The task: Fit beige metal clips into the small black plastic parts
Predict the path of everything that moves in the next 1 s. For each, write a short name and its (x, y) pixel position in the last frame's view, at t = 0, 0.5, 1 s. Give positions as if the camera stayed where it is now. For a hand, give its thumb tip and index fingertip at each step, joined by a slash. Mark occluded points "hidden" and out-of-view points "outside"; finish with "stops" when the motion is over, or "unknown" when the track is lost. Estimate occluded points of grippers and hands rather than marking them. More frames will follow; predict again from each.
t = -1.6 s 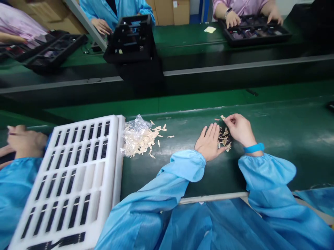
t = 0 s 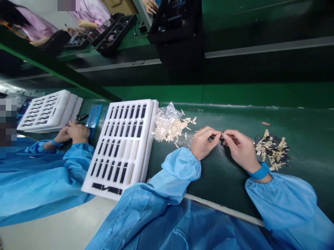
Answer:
small black plastic part with beige strip: (222, 137) (225, 132) (231, 128)
left hand: (220, 135)/(222, 136) (195, 122)/(195, 123) (205, 125)/(204, 115)
right hand: (224, 137)/(222, 138) (227, 134)/(227, 134) (232, 131)/(234, 131)

